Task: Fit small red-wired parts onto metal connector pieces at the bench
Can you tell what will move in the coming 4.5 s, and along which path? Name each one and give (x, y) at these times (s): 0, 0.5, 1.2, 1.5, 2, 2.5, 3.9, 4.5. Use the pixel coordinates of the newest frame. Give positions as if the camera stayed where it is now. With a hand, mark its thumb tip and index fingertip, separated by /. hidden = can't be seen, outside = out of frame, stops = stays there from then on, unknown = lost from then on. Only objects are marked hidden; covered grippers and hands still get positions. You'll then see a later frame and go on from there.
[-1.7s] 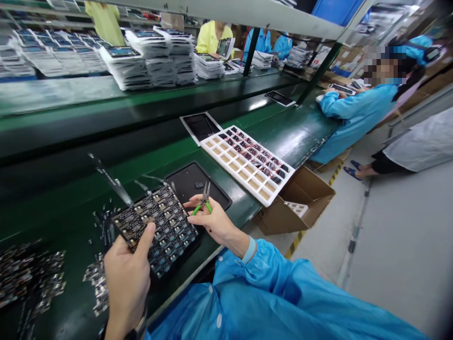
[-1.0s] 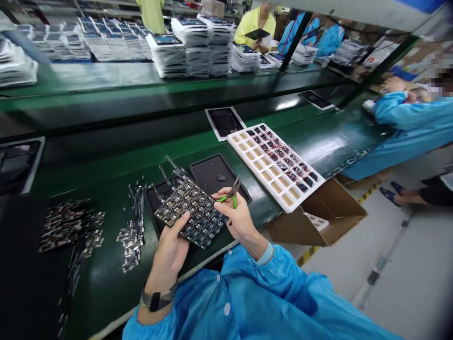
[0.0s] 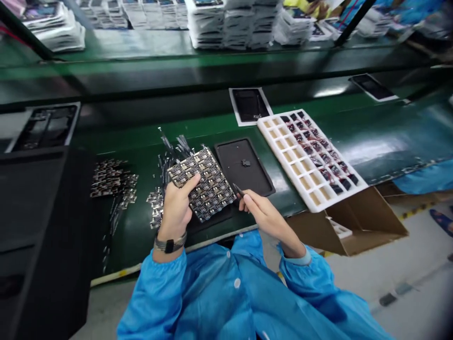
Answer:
black circuit board panel with ribbon cables: (203, 183) (199, 184) (198, 183) (198, 184) (199, 184) (204, 189) (211, 196) (214, 196)
green-handled cutters: (240, 192) (234, 193) (235, 191) (234, 191) (235, 190) (234, 187) (234, 182) (234, 181)
left hand: (201, 173)/(196, 167) (193, 173)/(190, 167) (194, 174)/(188, 166) (195, 173)/(190, 167) (198, 174)/(192, 168) (202, 179)/(198, 172) (213, 187)/(208, 178) (214, 188)/(210, 180)
right hand: (245, 195)/(241, 208) (238, 197)/(241, 211) (239, 196)/(240, 209) (239, 196)/(241, 209) (238, 196)/(237, 196) (238, 191)/(235, 200) (237, 185)/(234, 197) (238, 185)/(232, 193)

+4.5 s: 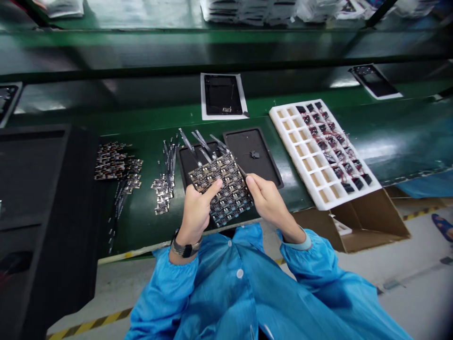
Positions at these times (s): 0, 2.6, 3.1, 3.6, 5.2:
black circuit board panel with ribbon cables: (222, 188) hidden hidden outside (21, 174)
green-handled cutters: (243, 174) hidden hidden (265, 159) (279, 152)

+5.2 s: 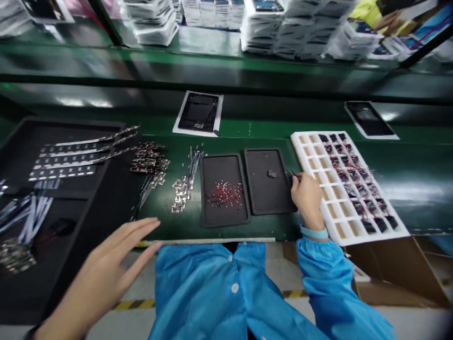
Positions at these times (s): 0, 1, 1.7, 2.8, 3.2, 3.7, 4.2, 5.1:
green-handled cutters: (294, 177) hidden (298, 186) stops
metal connector piece with ribbon cable: hidden hidden (194, 179) (220, 171) (218, 169) (221, 172) (220, 174) (217, 168)
right hand: (294, 178)/(295, 177) (263, 164)/(264, 164) (244, 173)/(243, 176) (272, 162)/(273, 159) (266, 174)/(268, 175) (246, 160)/(246, 165) (225, 172)/(224, 174) (224, 176)/(223, 179)

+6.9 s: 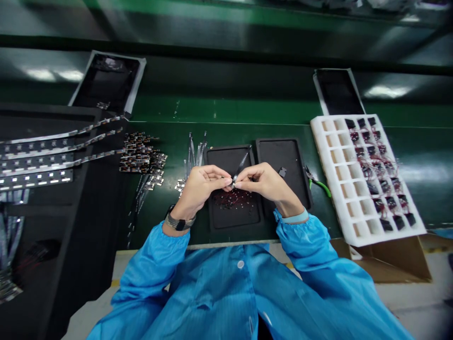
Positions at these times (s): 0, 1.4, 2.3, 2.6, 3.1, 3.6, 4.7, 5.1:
metal connector piece with ribbon cable: (234, 179) (207, 162) (215, 170) (216, 169) (231, 184) (232, 187) (230, 193) (272, 155)
small red-wired part: hidden hidden (234, 183) (229, 185) (234, 184) (233, 186) (232, 191) (284, 142)
left hand: (234, 181)/(230, 177) (208, 164)/(205, 158) (216, 168)/(214, 157) (219, 172)/(218, 162) (230, 184)/(235, 179) (229, 186)/(236, 184) (230, 193)/(232, 190) (260, 156)/(265, 153)
right hand: (234, 185)/(235, 187) (225, 190)/(226, 194) (236, 181)/(237, 183) (238, 184)/(235, 184) (235, 187)/(235, 188) (233, 190)/(235, 192) (231, 198)/(231, 197) (286, 156)/(286, 155)

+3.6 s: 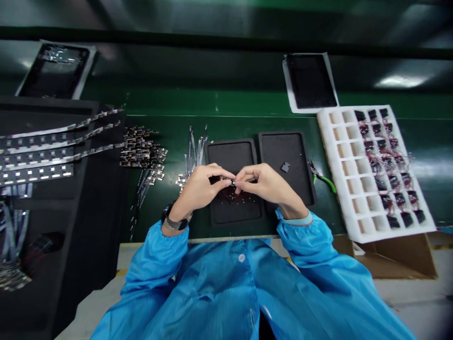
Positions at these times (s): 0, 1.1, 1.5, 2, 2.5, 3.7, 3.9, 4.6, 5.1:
metal connector piece with ribbon cable: (233, 182) (231, 188) (276, 148) (310, 84) (296, 89) stops
metal connector piece with ribbon cable: hidden hidden hidden hidden hidden (182, 159) (198, 153) (222, 160) (239, 171)
small red-wired part: (234, 181) (233, 186) (288, 135) hidden hidden hidden hidden hidden hidden
left hand: (231, 181)/(238, 179) (231, 189)/(233, 185) (262, 149)/(268, 147) (305, 86)/(310, 79) (226, 97)/(227, 89) (186, 167)/(181, 167) (202, 162)/(196, 160) (224, 168)/(219, 165) (238, 173)/(236, 172)
right hand: (235, 185)/(236, 187) (232, 193)/(232, 192) (290, 150)/(290, 149) (284, 159)/(291, 158) (282, 163)/(288, 165) (266, 151)/(265, 155) (271, 147)/(270, 149) (269, 157)/(267, 159) (241, 178)/(240, 181)

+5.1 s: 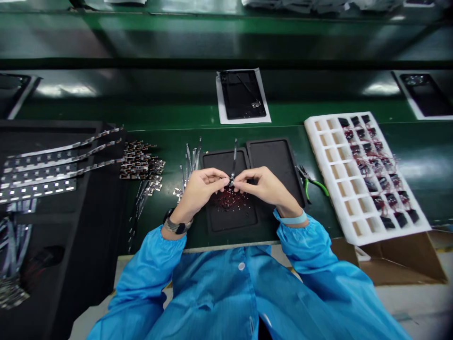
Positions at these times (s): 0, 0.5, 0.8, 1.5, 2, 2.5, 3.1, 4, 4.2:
metal connector piece with ribbon cable: (232, 178) (232, 180) (233, 180) (230, 189) (231, 186) (230, 186) (184, 163) (195, 166) (196, 167)
left hand: (231, 181)/(229, 180) (232, 183)/(229, 183) (230, 185)/(228, 186) (228, 191)/(225, 191) (230, 188)/(228, 189) (230, 188)/(228, 189) (188, 170)/(179, 167) (195, 168)/(193, 167) (200, 171)/(198, 159)
right hand: (234, 185)/(233, 188) (233, 185)/(233, 189) (233, 187)/(232, 191) (233, 195)/(231, 196) (230, 193)/(231, 193) (229, 192)/(231, 194) (226, 187)/(231, 186) (227, 181)/(225, 182) (228, 181)/(228, 183)

